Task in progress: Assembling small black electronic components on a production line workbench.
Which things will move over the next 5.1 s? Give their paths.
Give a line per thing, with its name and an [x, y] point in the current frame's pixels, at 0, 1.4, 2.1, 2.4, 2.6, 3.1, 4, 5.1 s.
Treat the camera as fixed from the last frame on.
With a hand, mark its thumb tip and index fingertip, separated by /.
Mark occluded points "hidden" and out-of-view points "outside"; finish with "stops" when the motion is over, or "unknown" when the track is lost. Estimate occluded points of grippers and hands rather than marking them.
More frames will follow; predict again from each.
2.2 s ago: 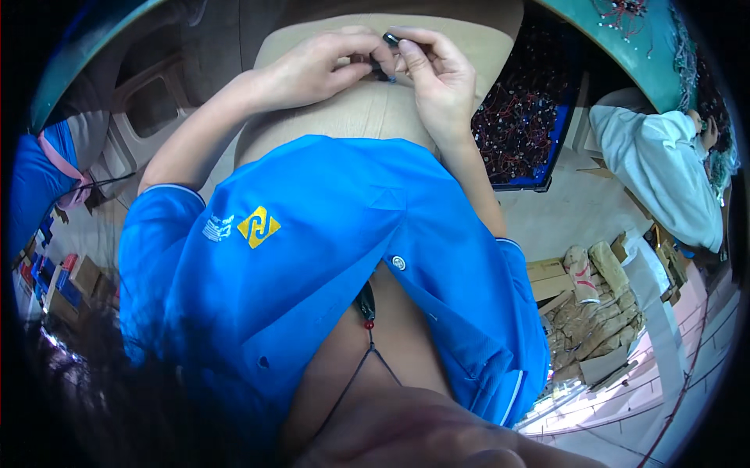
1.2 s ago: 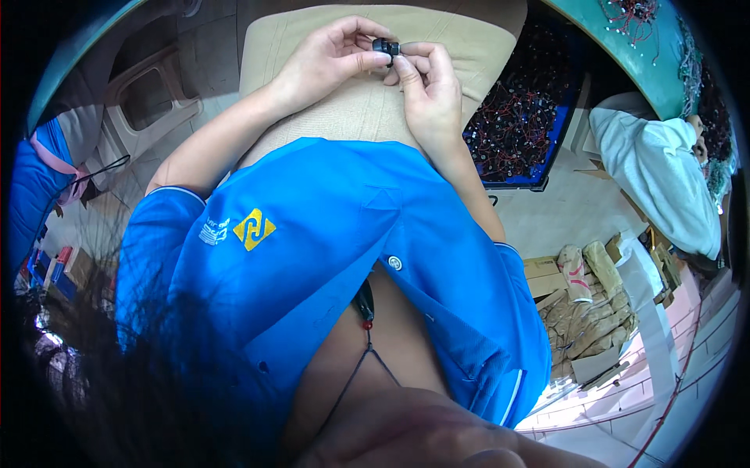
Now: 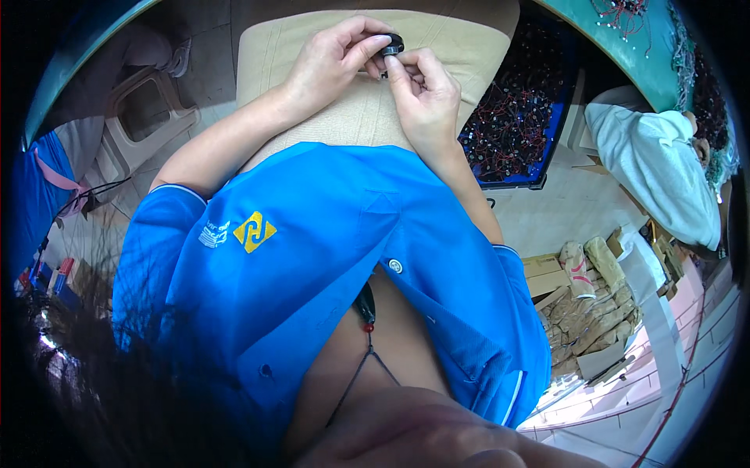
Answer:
black plastic ring housing: [390, 44] [389, 46] [474, 38] [543, 91] hidden hidden hidden hidden
small round wired component: [390, 50] [393, 51] [477, 44] [545, 88] hidden hidden hidden hidden
black plastic ring housing: hidden hidden hidden hidden hidden hidden outside [405, 20]
small round wired component: hidden hidden hidden hidden hidden hidden outside [407, 27]
left hand: [384, 47]/[393, 32] [386, 52]/[397, 36] [467, 35]/[477, 17] unknown
right hand: [390, 68]/[393, 69] [395, 67]/[400, 70] [479, 65]/[478, 69] [556, 109]/[556, 109] [565, 90]/[568, 88] [625, 24]/[626, 20] outside [411, 42]/[407, 46]

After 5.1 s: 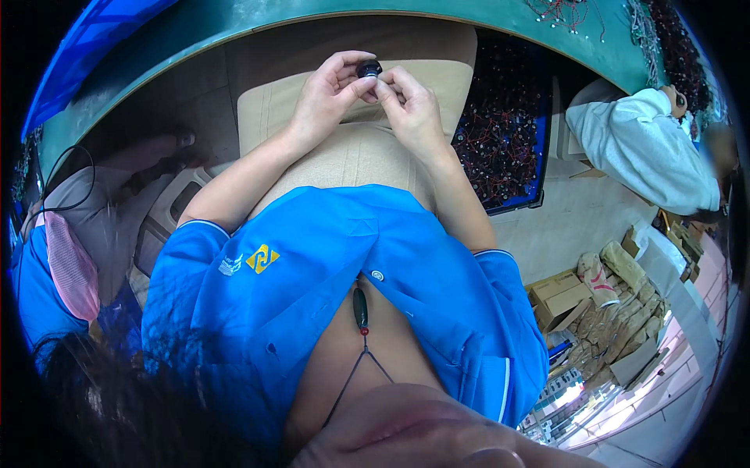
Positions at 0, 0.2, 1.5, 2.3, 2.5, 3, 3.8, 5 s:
left hand: [369, 77]/[373, 60] [369, 82]/[372, 63] outside outside outside outside outside outside
right hand: [378, 88]/[376, 92] [378, 90]/[377, 95] [528, 105]/[535, 101] [609, 8]/[610, 3] outside [604, 3]/[608, 9] outside unknown

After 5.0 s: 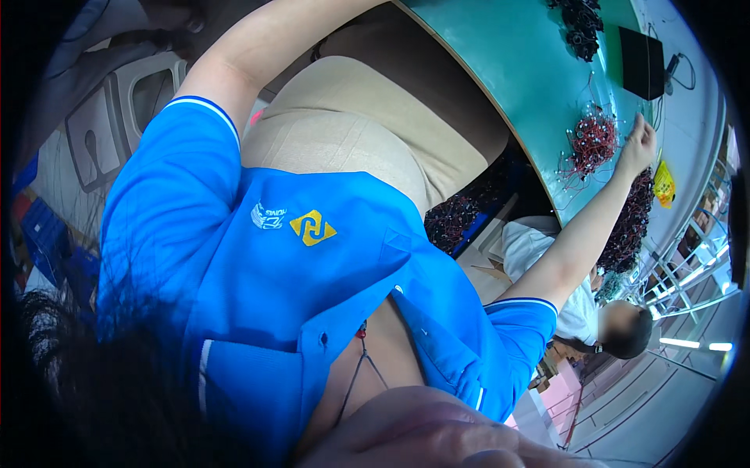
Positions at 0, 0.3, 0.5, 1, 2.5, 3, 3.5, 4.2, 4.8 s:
black plastic ring housing: hidden hidden hidden [466, 88] [423, 125] [425, 129] [429, 129] [423, 122] [448, 142]
small round wired component: hidden [664, 112] [680, 107] [471, 99] [423, 130] [424, 133] [429, 134] [423, 127] [448, 146]
left hand: outside outside outside [460, 88]/[467, 80] [417, 120]/[419, 115] [420, 126]/[422, 121] [426, 136]/[431, 126] [421, 128]/[425, 121] [443, 146]/[456, 139]
right hand: [641, 119]/[638, 125] [657, 113]/[660, 108] [677, 106]/[685, 103] [473, 109]/[481, 93] [423, 147]/[428, 145] [423, 144]/[428, 144] [425, 147]/[430, 147] [422, 141]/[426, 142] [445, 159]/[449, 158]

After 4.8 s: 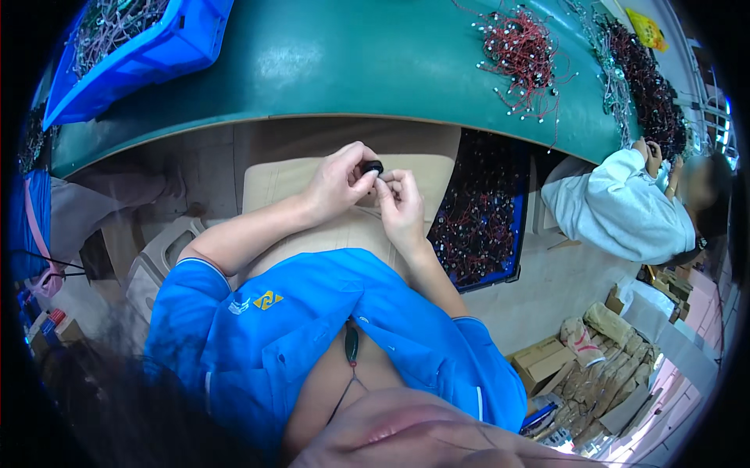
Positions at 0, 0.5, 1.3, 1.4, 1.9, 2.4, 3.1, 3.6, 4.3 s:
left hand: [371, 176]/[376, 161] outside outside outside outside outside outside outside outside
right hand: [381, 184]/[384, 180] [473, 212]/[481, 205] [474, 94]/[473, 85] [479, 90]/[478, 81] stops

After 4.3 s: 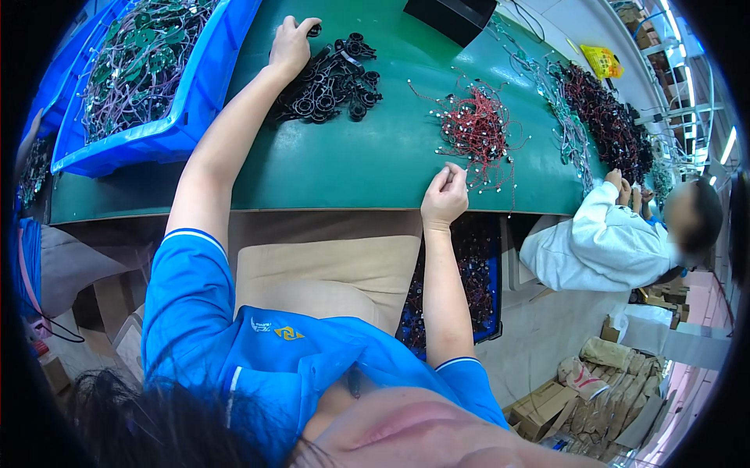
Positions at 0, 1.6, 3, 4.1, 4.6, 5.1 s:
pile of black plastic housings: [329, 83] [313, 83] [305, 93] [306, 113] stops
black plastic ring housing: hidden hidden hidden [317, 260] [336, 256] [335, 263]
left hand: [307, 39]/[318, 24] [347, 30]/[338, 26] [364, 59]/[384, 51] [315, 253]/[324, 246] [328, 254]/[335, 249] [335, 271]/[337, 256]
right hand: [448, 172]/[448, 167] [436, 171]/[439, 163] [438, 170]/[441, 163] [529, 161]/[528, 160] [343, 272]/[344, 271] [342, 276]/[342, 276]

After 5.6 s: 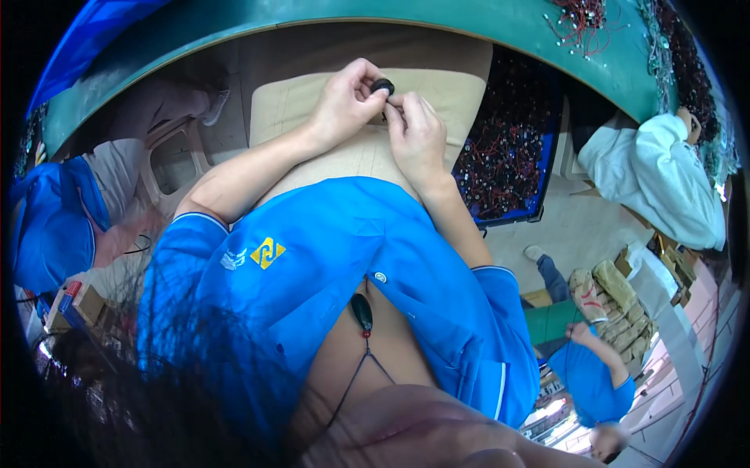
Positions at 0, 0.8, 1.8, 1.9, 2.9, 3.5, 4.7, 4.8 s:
black plastic ring housing: hidden hidden [349, 111] [358, 113] hidden [371, 75] [341, 110] [344, 113]
left hand: [384, 96]/[386, 80] outside [345, 102]/[358, 100] [360, 116]/[377, 107] [390, 134]/[390, 122] [372, 79]/[384, 63] [355, 120]/[360, 100] [354, 119]/[362, 102]
right hand: [390, 110]/[393, 109] [517, 111]/[521, 108] [589, 22]/[592, 25] [593, 22]/[594, 25] unknown

